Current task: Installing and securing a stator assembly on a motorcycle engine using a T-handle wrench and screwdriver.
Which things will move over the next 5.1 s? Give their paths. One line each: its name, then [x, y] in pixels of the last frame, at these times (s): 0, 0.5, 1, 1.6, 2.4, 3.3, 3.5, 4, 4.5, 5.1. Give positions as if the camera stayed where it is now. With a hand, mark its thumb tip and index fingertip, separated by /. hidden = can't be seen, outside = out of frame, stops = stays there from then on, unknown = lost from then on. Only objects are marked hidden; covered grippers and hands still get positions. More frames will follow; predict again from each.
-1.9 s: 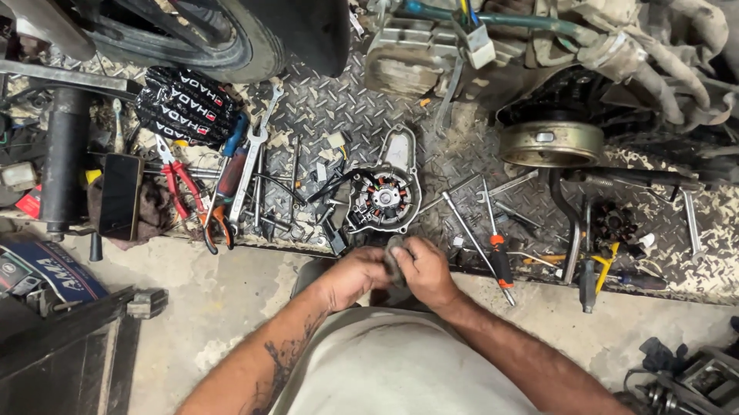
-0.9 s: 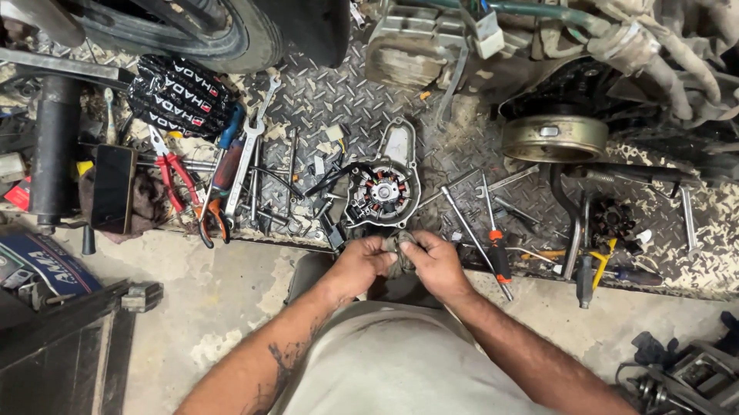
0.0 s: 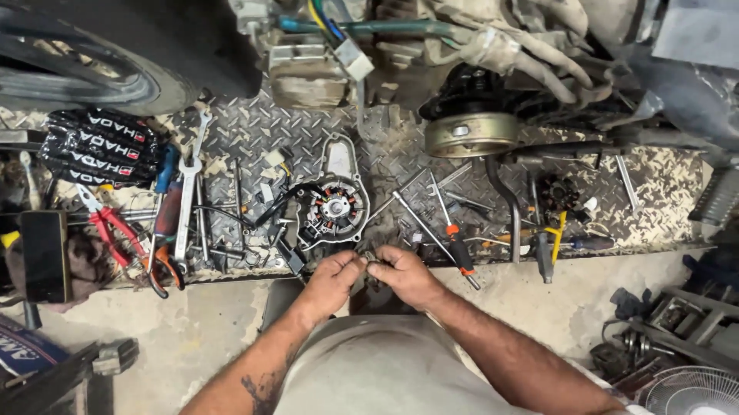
dirty grey rag: [367, 263] [374, 262] [362, 260] [356, 264] [331, 273] [339, 265] [333, 263] [360, 260] stops
left hand: [368, 258]/[369, 273] [367, 261]/[367, 268] [354, 255]/[357, 266] [343, 278]/[343, 268] [279, 299]/[279, 285] [320, 278]/[323, 262] [327, 289]/[313, 261] [313, 294]/[309, 273] [308, 293]/[305, 269] [302, 304]/[303, 279]
right hand: [369, 266]/[369, 261] [373, 263]/[375, 262] [378, 266]/[377, 257] [384, 254]/[379, 244] [323, 220]/[317, 210] [338, 261]/[327, 250] [328, 291]/[312, 281] [318, 221]/[307, 213] [331, 217]/[331, 203] [339, 235]/[334, 199]

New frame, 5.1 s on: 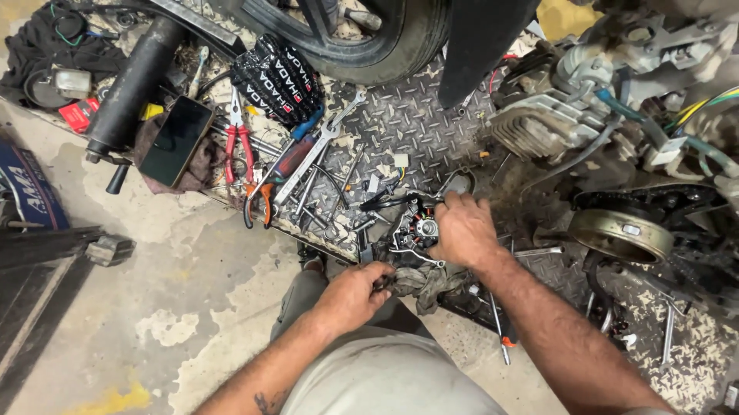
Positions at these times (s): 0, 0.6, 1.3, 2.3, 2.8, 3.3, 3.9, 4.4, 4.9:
left hand: [386, 298]/[392, 276] [387, 299]/[392, 277] [379, 295]/[382, 273] [357, 305]/[358, 283] [360, 307]/[363, 285] [354, 307]/[355, 285] [346, 308]/[346, 284] [341, 308]/[341, 288] [334, 308]/[335, 290]
right hand: [432, 254]/[443, 221] [442, 255]/[449, 218] [438, 230]/[425, 219] [405, 242]/[407, 235] [409, 237]/[405, 230] [408, 234]/[408, 228] [405, 231]/[407, 231] [406, 233]/[408, 233] [411, 239]/[410, 227]

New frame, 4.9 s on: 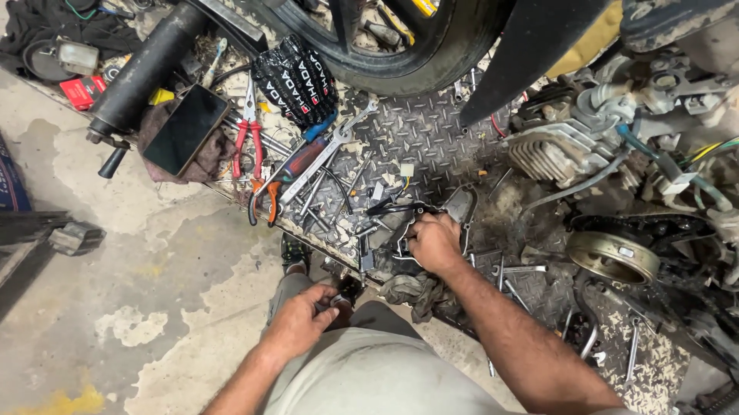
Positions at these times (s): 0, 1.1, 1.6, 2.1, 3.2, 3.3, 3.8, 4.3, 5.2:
orange and black screwdriver: [501, 276] [501, 276] [501, 276] [501, 276] [501, 276] [501, 276] [526, 318] [556, 372] outside
left hand: [336, 311]/[336, 293] [350, 304]/[349, 285] [350, 299]/[350, 281] [346, 297]/[348, 280] [371, 276]/[377, 261] [374, 274]/[381, 258] [396, 300]/[403, 282] [506, 323]/[504, 317] [499, 312]/[499, 307]
right hand: [410, 248]/[409, 237] [407, 251]/[405, 244] [418, 253]/[406, 246] [427, 252]/[405, 237] [491, 289]/[487, 278] [488, 332]/[485, 314] [502, 319]/[514, 310] [517, 375]/[526, 346] outside

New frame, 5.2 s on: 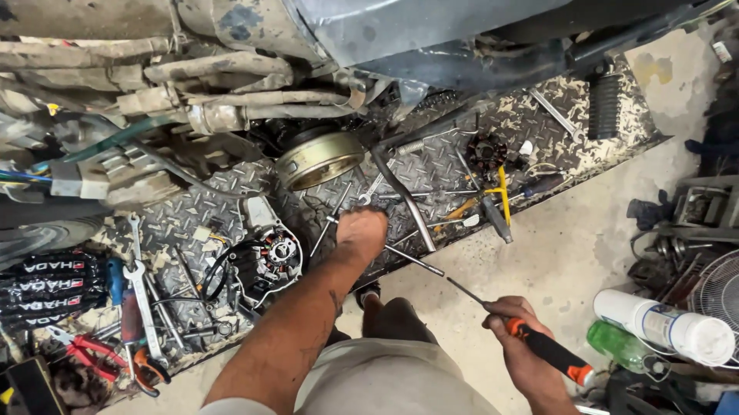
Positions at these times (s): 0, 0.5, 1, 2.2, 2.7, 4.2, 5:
orange and black screwdriver: [522, 330] [521, 338] [404, 391] [277, 404] [276, 306] [277, 279] [259, 285]
left hand: [371, 241]/[375, 232] [373, 294]/[377, 285] [285, 362]/[269, 328] [233, 373]/[230, 317] [223, 337]/[214, 302] [230, 348]/[227, 315] [249, 295]/[251, 274]
right hand: [492, 319]/[484, 310] [467, 325]/[470, 321] [359, 386]/[361, 374] [245, 397]/[245, 392] [250, 305]/[252, 298] [257, 286]/[257, 278] [245, 290]/[241, 284]

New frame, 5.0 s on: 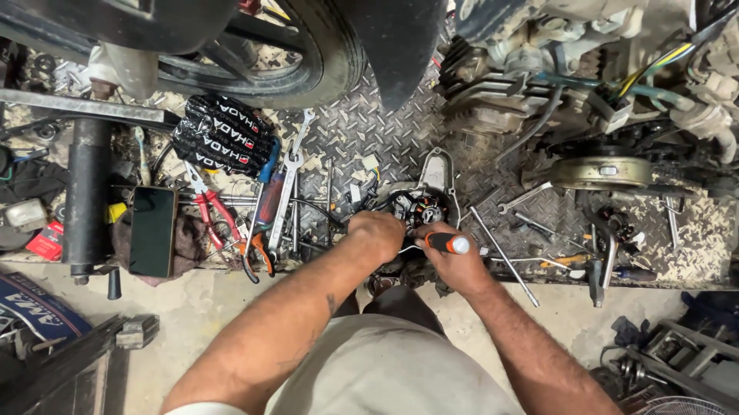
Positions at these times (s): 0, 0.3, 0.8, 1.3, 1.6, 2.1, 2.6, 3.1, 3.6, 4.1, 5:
orange and black screwdriver: [436, 241] [439, 250] [436, 249] [440, 251] [440, 246] [437, 248] [436, 247] [430, 252] [434, 254] [428, 260] [533, 316]
left hand: [388, 240]/[395, 223] [379, 235]/[378, 224] [382, 229]/[390, 241] [381, 233]/[388, 238] [384, 231]/[389, 241] [379, 229]/[384, 228] [383, 234]/[399, 222] [378, 248]/[387, 226] [381, 260]/[386, 233] [383, 256]/[392, 230] [421, 219]/[446, 213]
right hand: [419, 239]/[416, 231] [415, 248]/[420, 240] [413, 246]/[418, 238] [410, 247]/[419, 240] [415, 245]/[415, 239] [412, 245]/[412, 240] [410, 245]/[413, 230] [426, 266]/[431, 240] [427, 264]/[457, 257] [429, 278]/[439, 259] [556, 330]/[564, 329]

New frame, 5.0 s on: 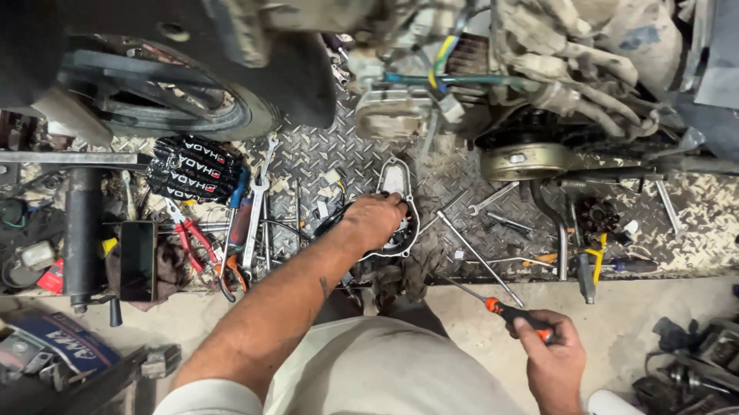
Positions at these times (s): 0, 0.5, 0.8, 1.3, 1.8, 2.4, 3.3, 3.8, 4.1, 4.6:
orange and black screwdriver: [498, 308] [505, 301] [503, 298] [495, 298] [503, 284] [537, 279] [542, 238] stops
left hand: [372, 220]/[401, 212] [372, 229]/[402, 207] [378, 230]/[402, 207] [391, 241]/[397, 203] [381, 226]/[398, 201] [386, 237]/[396, 207] [387, 237]/[379, 204] stops
right hand: [520, 320]/[531, 318] [527, 311]/[535, 306] [525, 310]/[533, 303] [518, 307]/[525, 299] [530, 306]/[537, 295] [542, 301]/[545, 287] [471, 226]/[481, 222] [468, 236]/[470, 227] [467, 234]/[470, 225] [465, 230]/[469, 222]

